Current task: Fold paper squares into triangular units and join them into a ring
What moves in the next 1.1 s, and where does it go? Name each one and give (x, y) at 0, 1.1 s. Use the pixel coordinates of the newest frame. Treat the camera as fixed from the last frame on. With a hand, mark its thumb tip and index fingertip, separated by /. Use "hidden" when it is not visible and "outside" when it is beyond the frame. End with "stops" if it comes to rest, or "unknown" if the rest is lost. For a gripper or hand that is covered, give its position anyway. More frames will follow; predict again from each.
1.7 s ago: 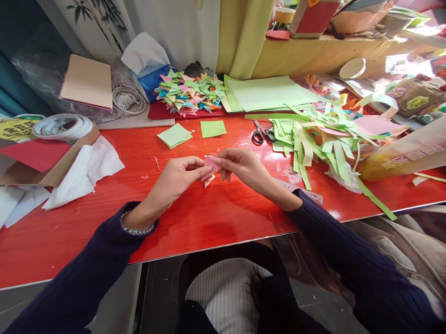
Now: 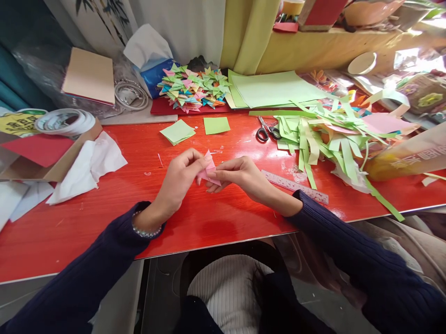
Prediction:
pink folded paper triangle: (208, 170) (212, 160)
left hand: (211, 156)/(205, 163) (214, 157)/(214, 159)
right hand: (207, 174)/(206, 181) (210, 167)/(208, 170)

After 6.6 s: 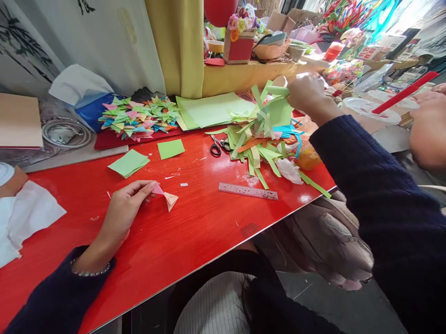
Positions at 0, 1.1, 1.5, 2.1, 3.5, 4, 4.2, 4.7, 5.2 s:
pink folded paper triangle: (157, 189) (158, 189) (159, 191) (158, 191) (154, 190) (160, 195) (152, 196) (130, 179) (142, 198)
pink rectangular paper sheet: hidden hidden (242, 129) hidden hidden (284, 96) (290, 83) (233, 44) (229, 196)
bunch of green paper strips: (266, 115) (259, 134) (256, 142) hidden (256, 138) stops
left hand: (157, 184)/(158, 184) (157, 184)/(158, 184) (158, 185)/(160, 185) (158, 184)/(160, 186) (152, 183)/(156, 190) (159, 187)/(161, 190) (156, 187)/(157, 189) (123, 175)/(124, 172) (143, 192)/(142, 194)

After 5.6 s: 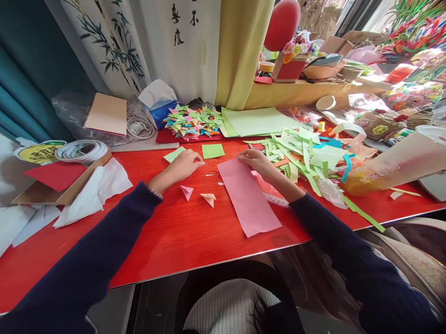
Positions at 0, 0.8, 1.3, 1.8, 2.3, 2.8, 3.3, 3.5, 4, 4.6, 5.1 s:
pink rectangular paper sheet: (247, 196) (245, 188) (242, 190) (241, 185) (242, 184) (242, 193) (244, 187) (239, 182) stops
green paper square: (213, 150) (213, 151) (209, 145) (210, 146) (224, 130) (235, 159) (237, 153) stops
left hand: (202, 161)/(202, 162) (211, 153)/(204, 147) (206, 145)/(204, 139) (203, 138)/(202, 138) (213, 122)/(213, 124) (228, 149)/(225, 148) (233, 151)/(223, 154) (235, 151)/(229, 153) (233, 152)/(227, 148) stops
right hand: (237, 157)/(238, 160) (245, 153)/(244, 153) (244, 153)/(241, 152) (247, 152)/(244, 153) (249, 150)/(247, 151) (245, 149)/(244, 149) (245, 148)/(243, 157) (245, 151)/(240, 151) stops

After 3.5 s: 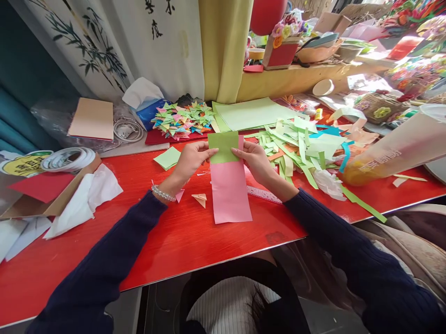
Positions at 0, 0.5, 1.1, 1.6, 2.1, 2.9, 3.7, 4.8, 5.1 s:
pink rectangular paper sheet: (229, 181) (226, 179) (228, 179) (228, 178) (228, 179) (229, 185) (229, 186) (230, 193) (231, 193)
green paper square: (224, 148) (222, 149) (223, 148) (223, 149) (223, 149) (221, 154) (220, 155) (217, 162) (217, 162)
right hand: (232, 148)/(228, 148) (229, 149)/(225, 147) (233, 146)/(226, 145) (232, 148)/(226, 146) (231, 149)/(226, 147) (229, 154)/(224, 153) (227, 156)/(223, 155) (223, 161)/(228, 166) (222, 161)/(225, 166)

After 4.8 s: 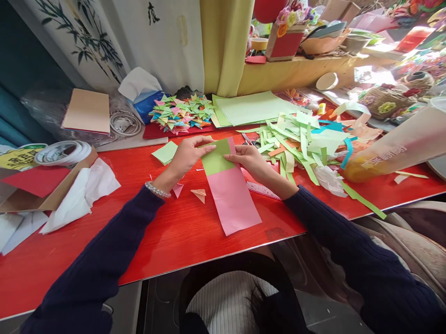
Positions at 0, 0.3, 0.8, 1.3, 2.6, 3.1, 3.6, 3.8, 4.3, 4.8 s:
pink rectangular paper sheet: (230, 188) (230, 189) (229, 190) (230, 189) (289, 117) (314, 119) (335, 121) stops
green paper square: (217, 157) (217, 157) (215, 159) (215, 158) (207, 145) stops
stack of large green-topped paper sheets: (252, 109) (252, 109) (252, 109) (252, 109) (252, 109) (252, 109) (255, 103) stops
left hand: (218, 146)/(216, 143) (219, 148)/(215, 145) (217, 149)/(212, 148) (216, 149)/(209, 148) (204, 133)/(203, 136) (180, 150)/(180, 154) (239, 124)/(237, 119) (244, 120)/(244, 117) (236, 110)/(237, 112) (232, 108)/(243, 106)
right hand: (223, 156)/(229, 162) (222, 156)/(225, 161) (231, 144)/(230, 151) (226, 156)/(232, 164) (307, 103)/(294, 102) unknown

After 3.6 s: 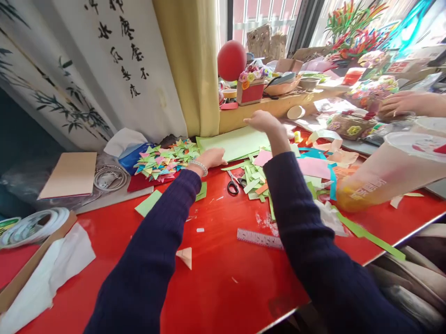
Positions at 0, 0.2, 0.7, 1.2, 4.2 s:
left hand: (226, 162)/(223, 156) (230, 156)/(230, 153) (220, 149)/(223, 150) (217, 147)/(227, 144) (169, 84)/(196, 91)
right hand: (248, 119)/(252, 123) (251, 118)/(253, 127) (252, 157)/(254, 158) (263, 153)/(267, 154) unknown

